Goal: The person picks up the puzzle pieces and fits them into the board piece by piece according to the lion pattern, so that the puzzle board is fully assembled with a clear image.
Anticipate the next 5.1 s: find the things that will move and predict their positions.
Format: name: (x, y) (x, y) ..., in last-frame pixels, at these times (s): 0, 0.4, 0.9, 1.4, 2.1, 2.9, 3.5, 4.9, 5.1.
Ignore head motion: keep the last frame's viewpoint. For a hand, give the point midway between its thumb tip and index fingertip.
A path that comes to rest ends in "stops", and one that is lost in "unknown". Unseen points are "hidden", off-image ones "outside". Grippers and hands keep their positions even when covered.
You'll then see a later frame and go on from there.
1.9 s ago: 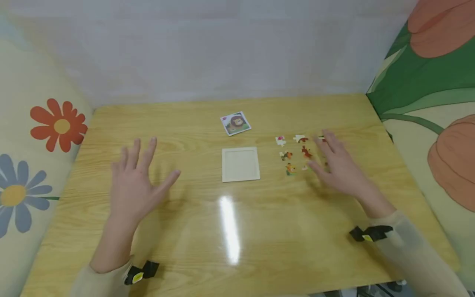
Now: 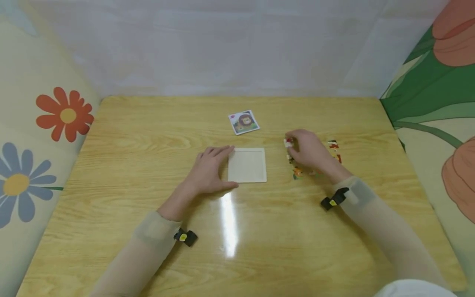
white puzzle piece with pink mark: (288, 143) (287, 143) (289, 143) (268, 139) (236, 156) stops
right hand: (271, 142) (269, 142) (273, 144) (249, 139) (221, 158) (222, 156) (237, 144) (294, 141) (295, 142)

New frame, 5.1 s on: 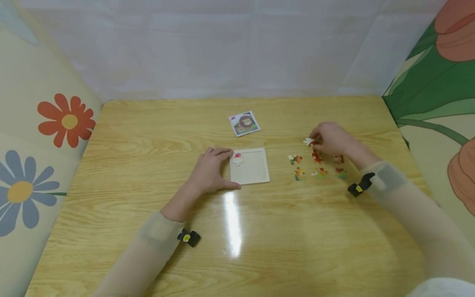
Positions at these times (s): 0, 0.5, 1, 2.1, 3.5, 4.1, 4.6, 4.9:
white puzzle piece with red-brown mane arc: (310, 142) (310, 142) (308, 154) (306, 166) (261, 151) (246, 156) stops
right hand: (295, 142) (295, 143) (292, 142) (288, 166) (246, 150) (231, 154) stops

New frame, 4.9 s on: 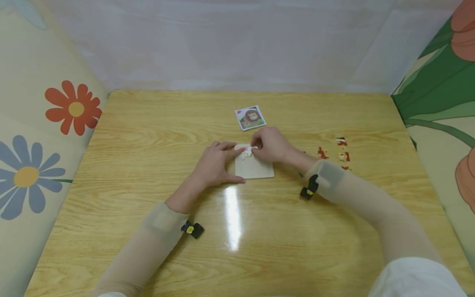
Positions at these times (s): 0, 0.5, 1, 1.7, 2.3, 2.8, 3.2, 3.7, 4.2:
right hand: (237, 148) (237, 153) (237, 153) (271, 126) (302, 126) (317, 130) (327, 139) stops

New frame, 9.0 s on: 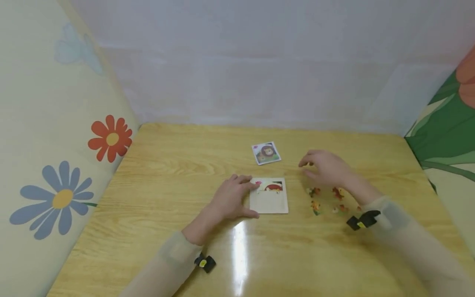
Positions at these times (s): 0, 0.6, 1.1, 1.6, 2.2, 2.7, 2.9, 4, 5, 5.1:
white, green and orange puzzle piece: (313, 191) (313, 191) (313, 191) (315, 191) (312, 187) (303, 184) (296, 183) (257, 194) stops
right hand: (284, 170) (300, 178) (298, 188) (300, 190) (298, 187) (288, 184) (279, 183) (244, 196) stops

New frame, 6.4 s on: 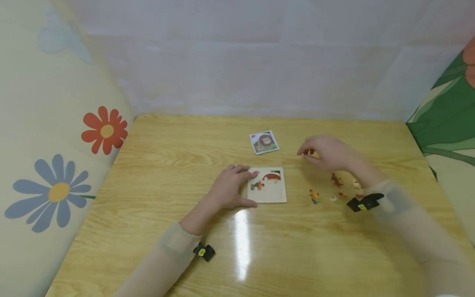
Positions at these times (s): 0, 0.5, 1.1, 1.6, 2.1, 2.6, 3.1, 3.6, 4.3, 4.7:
red-brown and orange puzzle piece: (336, 180) (336, 180) (336, 180) (336, 180) (336, 180) (324, 173) (282, 175) (267, 183) stops
right hand: (285, 157) (310, 168) (317, 180) (318, 181) (318, 181) (306, 175) (266, 175) (251, 185) stops

